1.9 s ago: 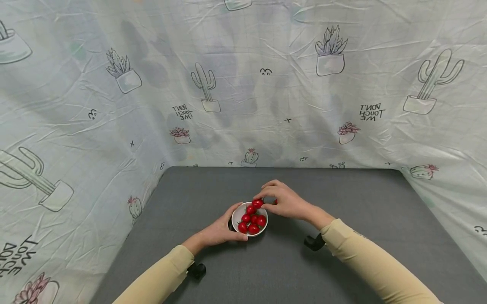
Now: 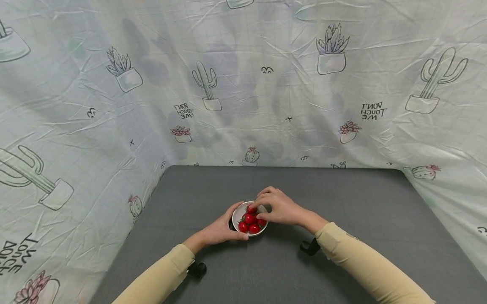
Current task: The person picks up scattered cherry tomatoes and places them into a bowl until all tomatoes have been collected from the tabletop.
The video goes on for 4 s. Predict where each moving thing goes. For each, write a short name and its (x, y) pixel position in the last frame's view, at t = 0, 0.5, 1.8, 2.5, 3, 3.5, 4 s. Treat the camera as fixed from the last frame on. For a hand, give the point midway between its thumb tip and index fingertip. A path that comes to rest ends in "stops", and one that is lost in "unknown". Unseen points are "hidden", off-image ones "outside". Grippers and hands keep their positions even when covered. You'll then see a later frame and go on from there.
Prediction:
right hand: (252, 215) (259, 206) (283, 208) (286, 210) stops

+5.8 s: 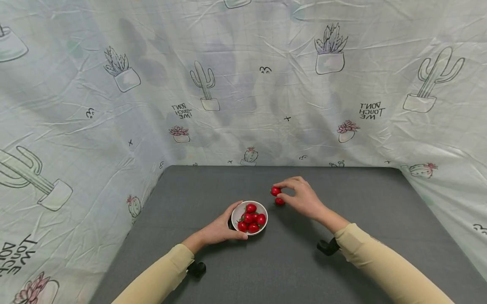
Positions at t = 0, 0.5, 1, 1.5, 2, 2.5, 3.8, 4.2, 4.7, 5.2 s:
red cherry tomato: (275, 191) (266, 193) (261, 197) (257, 205) (257, 207) stops
right hand: (273, 192) (264, 194) (260, 199) (256, 207) (254, 208) (254, 210) (268, 195) (273, 195) (276, 200) (277, 202)

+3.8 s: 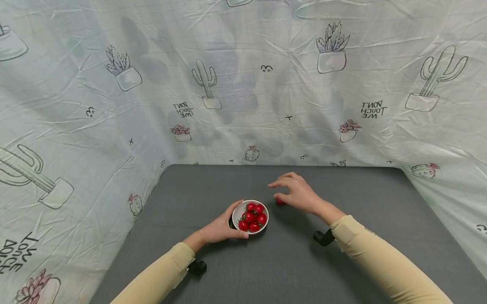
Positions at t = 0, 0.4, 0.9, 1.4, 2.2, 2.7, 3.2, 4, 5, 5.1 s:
red cherry tomato: (280, 201) (280, 201) (280, 201) (280, 201) (280, 200) (280, 201) (282, 200) (279, 196) (268, 214) (266, 216)
right hand: (270, 193) (275, 193) (277, 198) (278, 200) (278, 202) (278, 203) (280, 203) (277, 199) (265, 217) (264, 219)

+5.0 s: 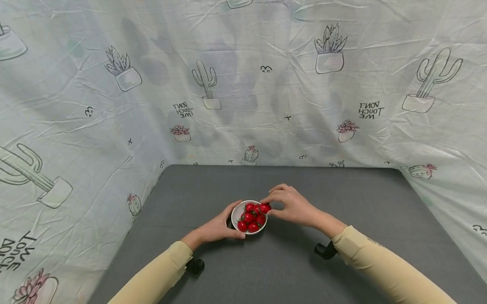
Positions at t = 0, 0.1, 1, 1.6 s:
red cherry tomato: (266, 208) (264, 210) (260, 216) (260, 216)
right hand: (263, 211) (262, 213) (252, 223) (251, 223)

